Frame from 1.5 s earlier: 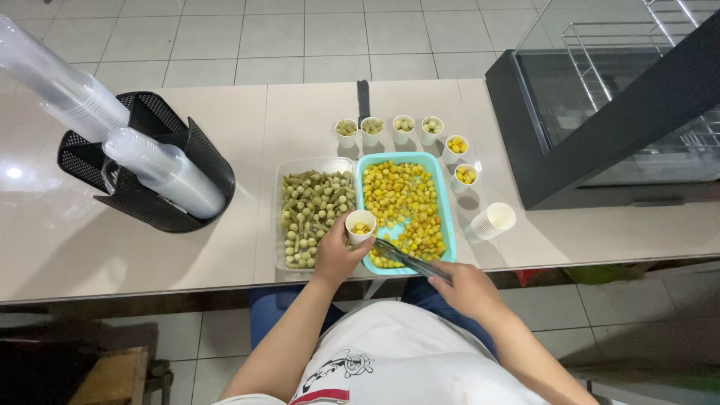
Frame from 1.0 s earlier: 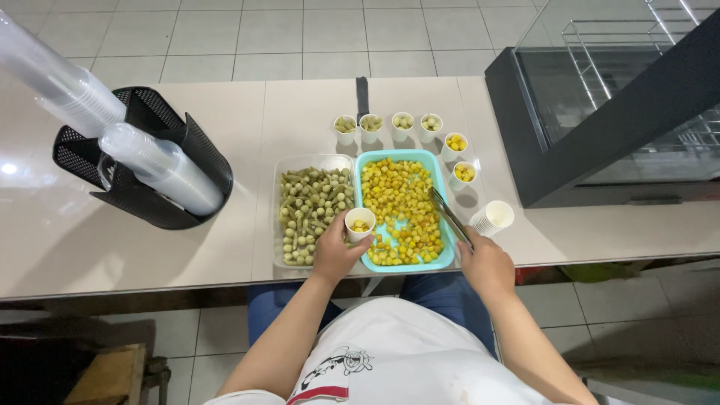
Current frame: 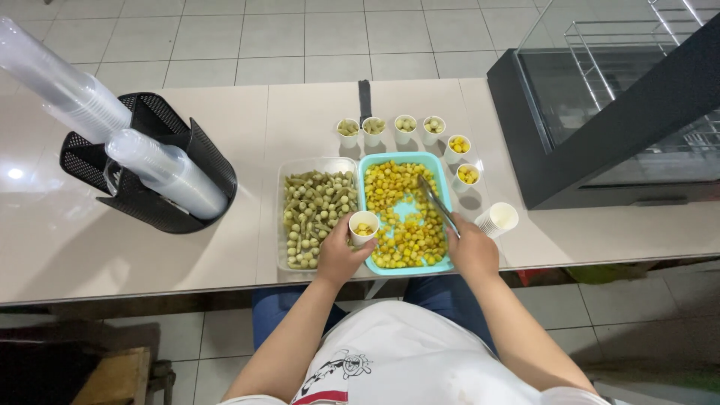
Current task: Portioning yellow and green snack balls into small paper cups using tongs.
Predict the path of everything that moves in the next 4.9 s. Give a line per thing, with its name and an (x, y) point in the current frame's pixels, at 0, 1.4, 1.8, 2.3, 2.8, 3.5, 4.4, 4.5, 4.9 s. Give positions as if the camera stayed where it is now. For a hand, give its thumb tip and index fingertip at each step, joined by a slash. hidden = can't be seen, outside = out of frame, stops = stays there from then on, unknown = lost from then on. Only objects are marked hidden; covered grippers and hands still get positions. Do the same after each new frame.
metal tongs: (439, 205) (440, 209) (431, 216) (435, 218) (443, 217) (419, 236) (439, 217) (441, 212) (423, 220)
right hand: (449, 230)/(453, 213) (449, 236)/(462, 217) (440, 245)/(449, 225) (446, 245)/(451, 229) (455, 247)/(461, 227) (442, 266)/(442, 243) (454, 242)/(456, 225) (453, 235)/(457, 217) (439, 243)/(437, 223)

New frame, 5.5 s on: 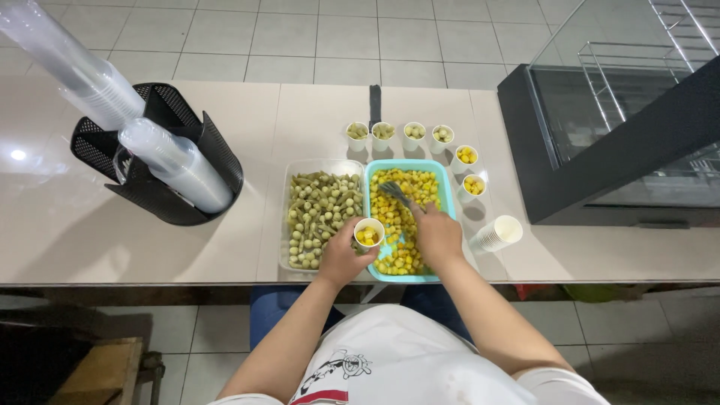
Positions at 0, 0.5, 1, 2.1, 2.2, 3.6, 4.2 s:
metal tongs: (402, 197) (440, 195) (428, 196) (429, 224) (433, 236) (423, 240) (431, 235)
right hand: (427, 225)/(414, 202) (462, 229)/(454, 203) (450, 232)/(443, 207) (442, 245)/(447, 227) (449, 258)/(454, 239) (437, 265)/(442, 245) (446, 265)/(451, 242)

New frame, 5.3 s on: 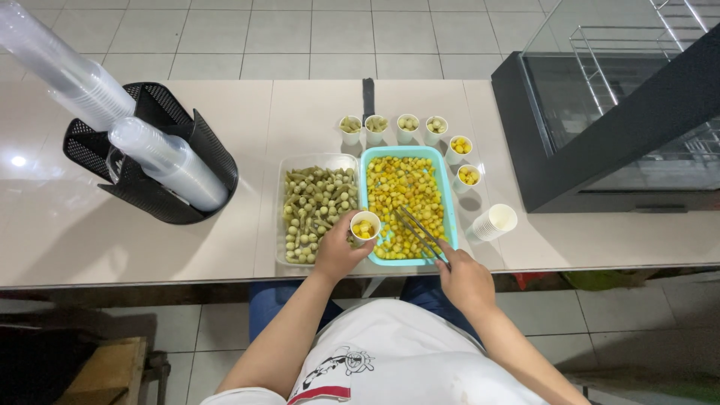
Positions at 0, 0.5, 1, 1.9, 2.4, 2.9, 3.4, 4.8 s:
metal tongs: (422, 234) (429, 225) (407, 242) (448, 222) (410, 227) (439, 213) (421, 216) (428, 215)
right hand: (439, 263)/(441, 240) (443, 256)/(447, 231) (432, 271)/(430, 242) (461, 248)/(463, 228) (425, 254)/(428, 232) (450, 240)/(454, 221) (436, 243)/(436, 222) (441, 242)/(446, 221)

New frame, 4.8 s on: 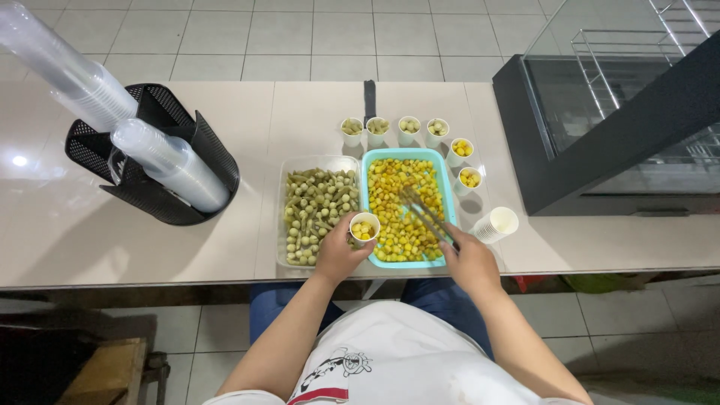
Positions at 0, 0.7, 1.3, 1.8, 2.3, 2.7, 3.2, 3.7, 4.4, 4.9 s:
metal tongs: (429, 217) (426, 213) (439, 218) (422, 221) (439, 219) (428, 229) (416, 241) (432, 242) (422, 239) (439, 226)
right hand: (442, 245)/(447, 223) (436, 238)/(442, 218) (451, 246)/(456, 227) (434, 248)/(440, 228) (451, 247)/(456, 227) (450, 259)/(447, 235) (440, 271)/(436, 243) (447, 269)/(456, 240) (439, 266)/(446, 241) (450, 256)/(458, 235)

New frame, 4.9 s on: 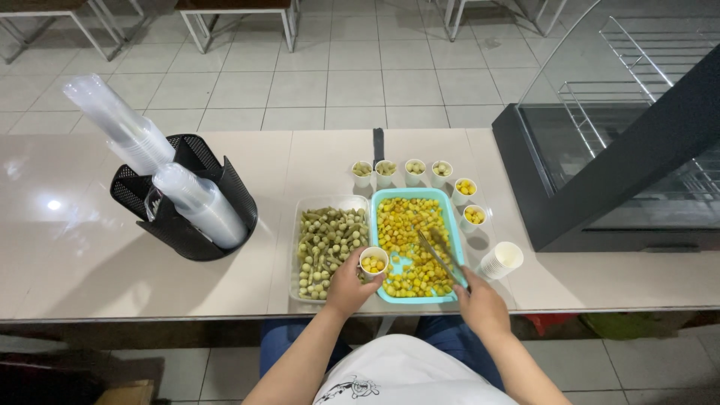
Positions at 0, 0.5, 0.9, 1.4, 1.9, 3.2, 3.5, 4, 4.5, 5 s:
metal tongs: (444, 258) (420, 274) (459, 250) (423, 267) (440, 256) (432, 260) (439, 247) (427, 242) (436, 254) (451, 248)
right hand: (456, 287)/(464, 266) (437, 300)/(440, 276) (469, 276)/(473, 256) (437, 295)/(439, 271) (453, 284)/(457, 263) (445, 283)/(448, 266) (452, 271)/(459, 254) (437, 265)/(443, 249) (449, 279)/(454, 262) (461, 272)/(464, 257)

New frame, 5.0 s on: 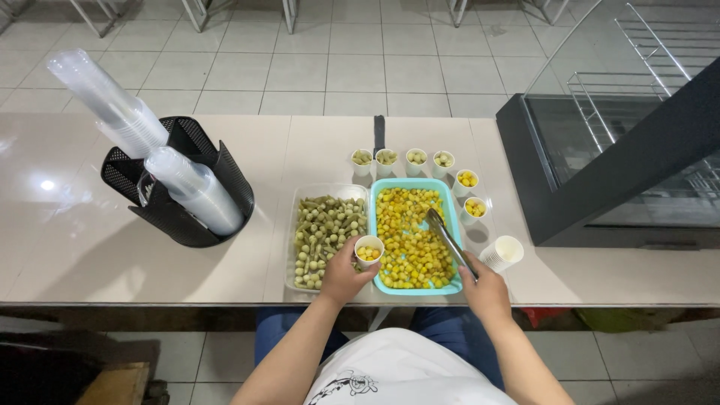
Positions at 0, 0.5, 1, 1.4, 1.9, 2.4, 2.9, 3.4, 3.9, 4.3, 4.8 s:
metal tongs: (451, 242) (432, 246) (452, 241) (448, 242) (411, 262) (432, 272) (450, 252) (422, 254) (428, 255) (456, 250) (412, 273)
right hand: (460, 267)/(464, 251) (445, 272)/(448, 256) (463, 270)/(467, 251) (460, 271)/(463, 252) (435, 293)/(433, 266) (453, 294)/(450, 272) (463, 276)/(464, 259) (436, 280)/(439, 260) (441, 279)/(444, 260) (464, 275)/(468, 257) (429, 297)/(429, 275)

